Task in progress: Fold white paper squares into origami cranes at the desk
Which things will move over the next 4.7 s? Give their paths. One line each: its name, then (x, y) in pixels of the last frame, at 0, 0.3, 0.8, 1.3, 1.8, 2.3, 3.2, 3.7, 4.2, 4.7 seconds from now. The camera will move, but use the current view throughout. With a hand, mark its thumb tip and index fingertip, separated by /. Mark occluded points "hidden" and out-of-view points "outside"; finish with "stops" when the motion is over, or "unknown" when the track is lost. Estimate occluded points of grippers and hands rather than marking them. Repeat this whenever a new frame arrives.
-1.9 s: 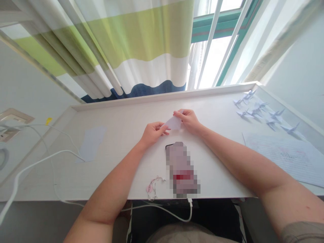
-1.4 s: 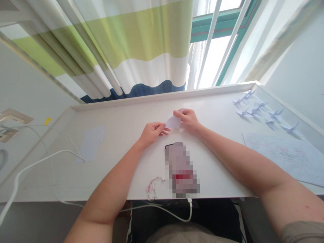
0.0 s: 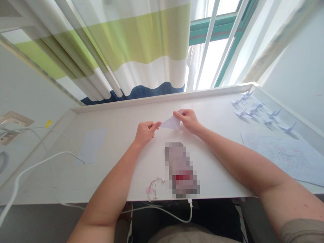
small folded white origami paper: (172, 123) (172, 124) (170, 129) (168, 119) (163, 117) (160, 119) (165, 121) (166, 126) (165, 124) (166, 127)
left hand: (162, 121)/(156, 131) (153, 115)/(162, 132) (167, 126)/(166, 129) (162, 122)/(162, 122) (156, 118)/(155, 116) (156, 118)/(148, 111) (162, 122)/(160, 119) (164, 126)/(160, 122) (163, 124)/(159, 122) (165, 124)/(163, 123)
right hand: (173, 112)/(175, 119) (171, 112)/(177, 121) (168, 118)/(169, 125) (166, 121)/(168, 123) (167, 122)/(166, 121) (167, 122)/(169, 125) (167, 121)/(167, 118) (168, 128)/(168, 123) stops

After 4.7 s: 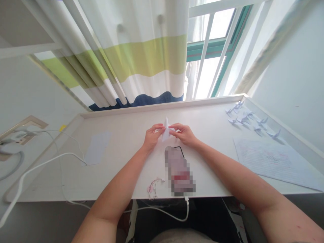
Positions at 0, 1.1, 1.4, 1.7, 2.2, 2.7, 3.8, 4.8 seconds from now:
left hand: (166, 129)/(164, 128) (170, 133)/(169, 129) (170, 134)/(168, 129) (166, 130)/(164, 126) (164, 129)/(158, 120) (167, 131)/(159, 117) (164, 127)/(163, 125) (167, 130)/(166, 128)

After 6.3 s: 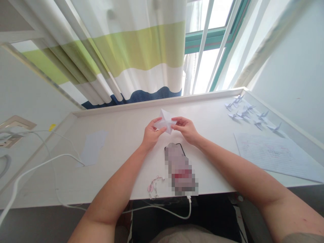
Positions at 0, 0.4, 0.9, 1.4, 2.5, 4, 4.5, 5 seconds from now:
left hand: (167, 127)/(161, 119) (165, 125)/(163, 123) (166, 127)/(161, 121) (166, 125)/(163, 125) (170, 129)/(166, 127) (168, 127)/(166, 126) (167, 128)/(166, 126) (171, 130)/(168, 130)
right hand: (171, 126)/(172, 121) (171, 126)/(170, 122) (172, 126)/(173, 120) (171, 127)/(170, 123) (171, 128)/(171, 121) (168, 129)/(168, 127) (168, 129)/(170, 124) (168, 131)/(172, 125)

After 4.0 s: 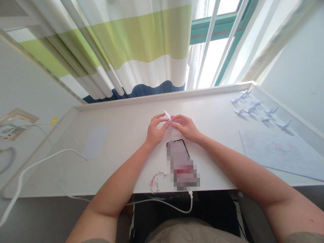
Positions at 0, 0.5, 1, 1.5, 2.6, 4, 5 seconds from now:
right hand: (171, 124)/(171, 123) (171, 124)/(172, 120) (171, 126)/(174, 120) (176, 121)/(176, 118) (177, 118)/(180, 118) (176, 118)/(176, 116) (174, 122)/(173, 119)

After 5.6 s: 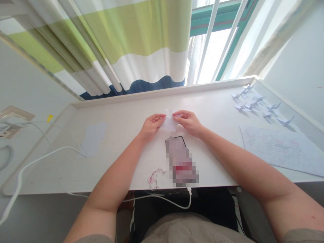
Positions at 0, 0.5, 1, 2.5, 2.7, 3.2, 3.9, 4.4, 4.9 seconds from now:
right hand: (173, 118)/(172, 116) (170, 122)/(170, 115) (170, 120)/(175, 110) (170, 119)/(172, 120) (169, 121)/(170, 121) (168, 122)/(169, 121) (171, 120)/(170, 122) (169, 121)/(172, 121) (170, 121)/(174, 119)

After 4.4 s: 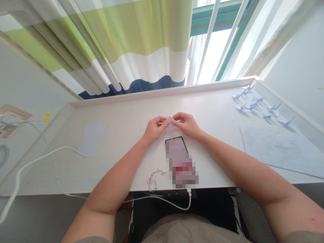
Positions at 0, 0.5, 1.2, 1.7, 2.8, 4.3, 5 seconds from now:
small folded white origami paper: (169, 123) (169, 123) (169, 124) (170, 120) (170, 125) (166, 124) (171, 116)
left hand: (171, 122)/(169, 121) (168, 119)/(166, 122) (169, 122)/(165, 119) (170, 122)/(167, 121) (170, 122)/(169, 122) (169, 117)/(162, 123) (168, 119)/(168, 120)
right hand: (169, 121)/(172, 121) (169, 121)/(173, 119) (170, 120)/(170, 119) (172, 117)/(173, 118) (170, 120)/(170, 123) (168, 123)/(168, 127) (172, 115)/(171, 117)

